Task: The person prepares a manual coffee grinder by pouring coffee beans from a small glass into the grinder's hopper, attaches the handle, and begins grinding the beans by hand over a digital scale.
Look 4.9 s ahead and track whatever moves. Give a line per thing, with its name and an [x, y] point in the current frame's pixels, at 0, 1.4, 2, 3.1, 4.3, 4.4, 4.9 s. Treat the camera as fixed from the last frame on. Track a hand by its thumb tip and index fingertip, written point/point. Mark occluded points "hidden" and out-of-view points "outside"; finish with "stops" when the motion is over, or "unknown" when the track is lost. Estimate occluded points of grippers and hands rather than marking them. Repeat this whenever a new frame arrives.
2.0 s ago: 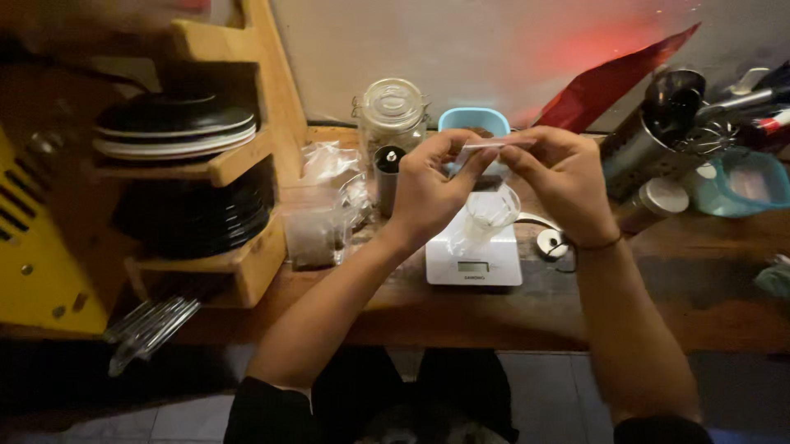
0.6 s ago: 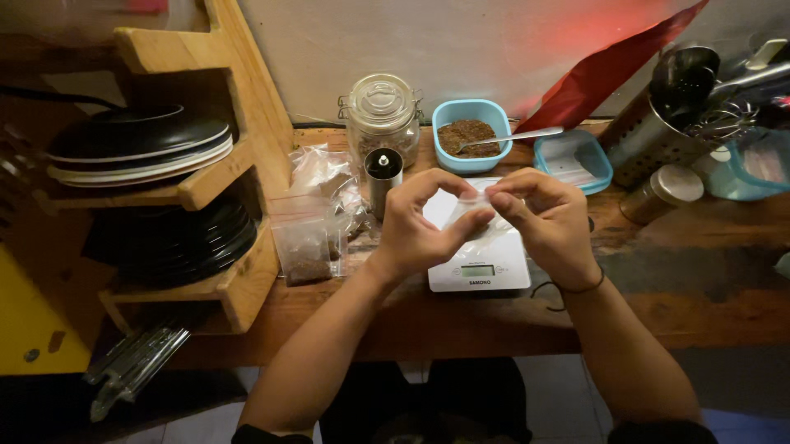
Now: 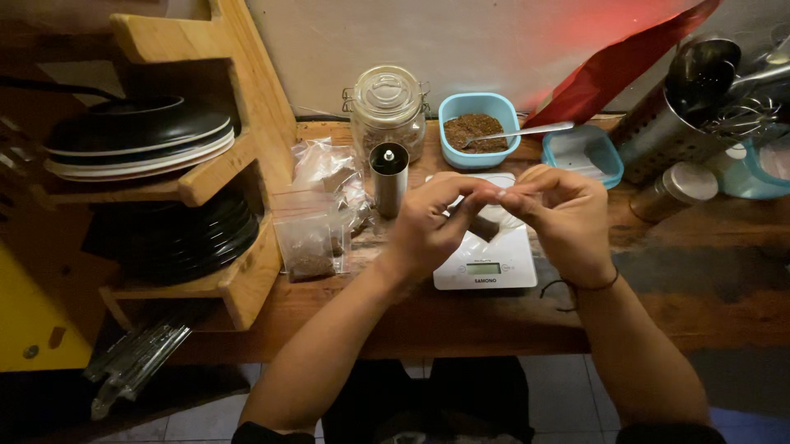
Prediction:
small clear zip bag: [489, 212] [496, 216] [507, 202] [501, 199] [485, 166] [484, 165] [478, 160]
left hand: [492, 190]/[496, 191] [488, 192]/[479, 185] [525, 250]/[507, 166] [467, 198]/[494, 173] [466, 170]/[457, 144] [471, 172]/[457, 143] [474, 177]/[457, 142]
right hand: [495, 200]/[510, 190] [505, 208]/[509, 193] [508, 198]/[534, 195] [492, 189]/[503, 165] [510, 179]/[526, 156] stops

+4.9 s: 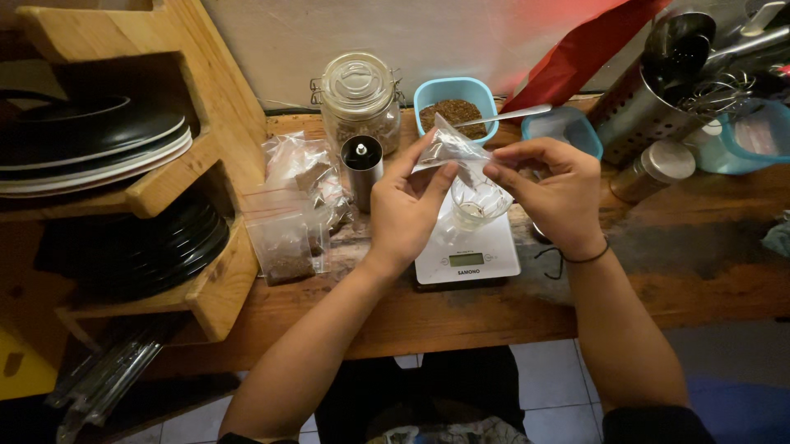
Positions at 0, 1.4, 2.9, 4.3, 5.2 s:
left hand: [451, 168]/[432, 132] [452, 165]/[433, 127] [453, 167]/[434, 129] [464, 180]/[436, 131] [463, 180]/[436, 131]

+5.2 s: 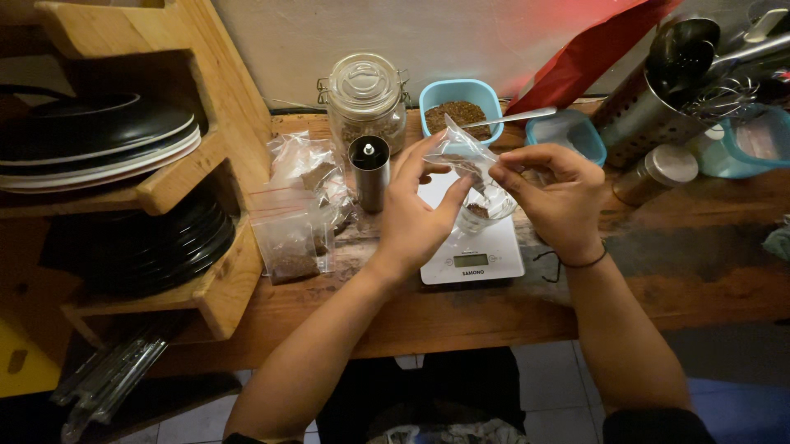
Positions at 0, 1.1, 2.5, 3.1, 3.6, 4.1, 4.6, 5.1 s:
left hand: [468, 181]/[442, 131] [465, 181]/[443, 132] [463, 180]/[443, 130] [464, 180]/[445, 130] [462, 176]/[445, 125] [465, 176]/[448, 125] [468, 181]/[450, 132] [482, 186]/[463, 139]

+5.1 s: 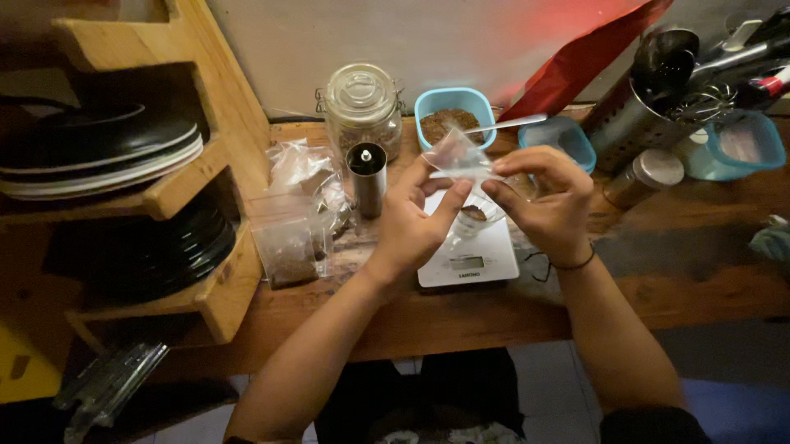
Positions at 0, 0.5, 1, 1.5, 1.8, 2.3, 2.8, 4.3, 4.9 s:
small clear zip bag: [459, 160] [467, 158] [486, 162] [481, 178] [484, 185] [490, 171] [527, 134] hidden hidden
left hand: [475, 190]/[456, 145] [466, 177]/[451, 139] [458, 173]/[433, 129] [459, 183]/[463, 195] [461, 188]/[473, 149] [466, 190]/[459, 140] [452, 175]/[455, 151] [458, 188]/[454, 157] [376, 162]/[316, 115]
right hand: [477, 183]/[499, 169] [506, 240]/[502, 176] [532, 169]/[534, 179] [497, 184]/[502, 177] [495, 202]/[507, 147] [512, 188]/[516, 183] [551, 132]/[545, 118] [529, 154]/[524, 130] [528, 151]/[516, 167]

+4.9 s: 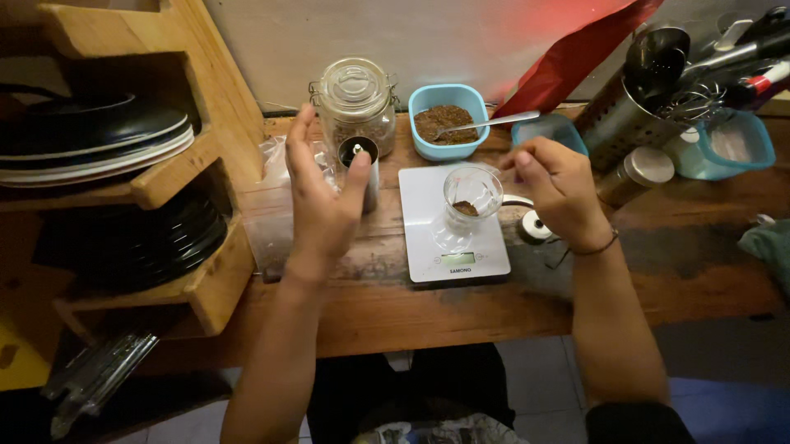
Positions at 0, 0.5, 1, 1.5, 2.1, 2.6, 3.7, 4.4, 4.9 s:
small glass cup with handle: [470, 199] [467, 202] [469, 198] [521, 156] [505, 150] [500, 155] stops
steel manual coffee grinder: [360, 173] [360, 171] [375, 162] [437, 188] [449, 198] stops
left hand: [366, 157]/[308, 111] [382, 197]/[352, 166] [403, 181]/[363, 152] [449, 216]/[425, 167] [460, 223]/[442, 177] [456, 223]/[439, 175] stops
right hand: [518, 149]/[507, 165] [477, 234]/[480, 164] [469, 231]/[470, 176] [488, 190]/[531, 125] [487, 170]/[528, 119] [490, 157]/[517, 124] [496, 151]/[528, 128] [501, 151]/[527, 125] [502, 153]/[517, 136]

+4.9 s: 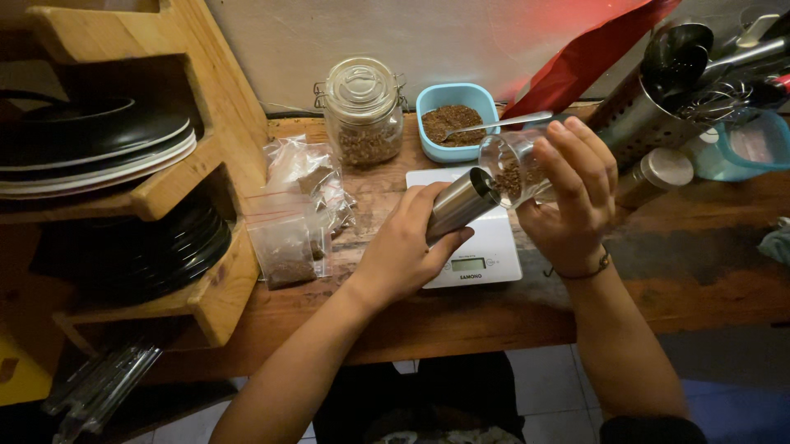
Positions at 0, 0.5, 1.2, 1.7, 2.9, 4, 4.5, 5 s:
right hand: [519, 156]/[538, 140] [526, 152]/[541, 136] [519, 157]/[534, 142] [524, 154]/[550, 131] [523, 160]/[543, 141] [524, 161]/[529, 149] [519, 162]/[555, 148] [520, 163]/[527, 151]

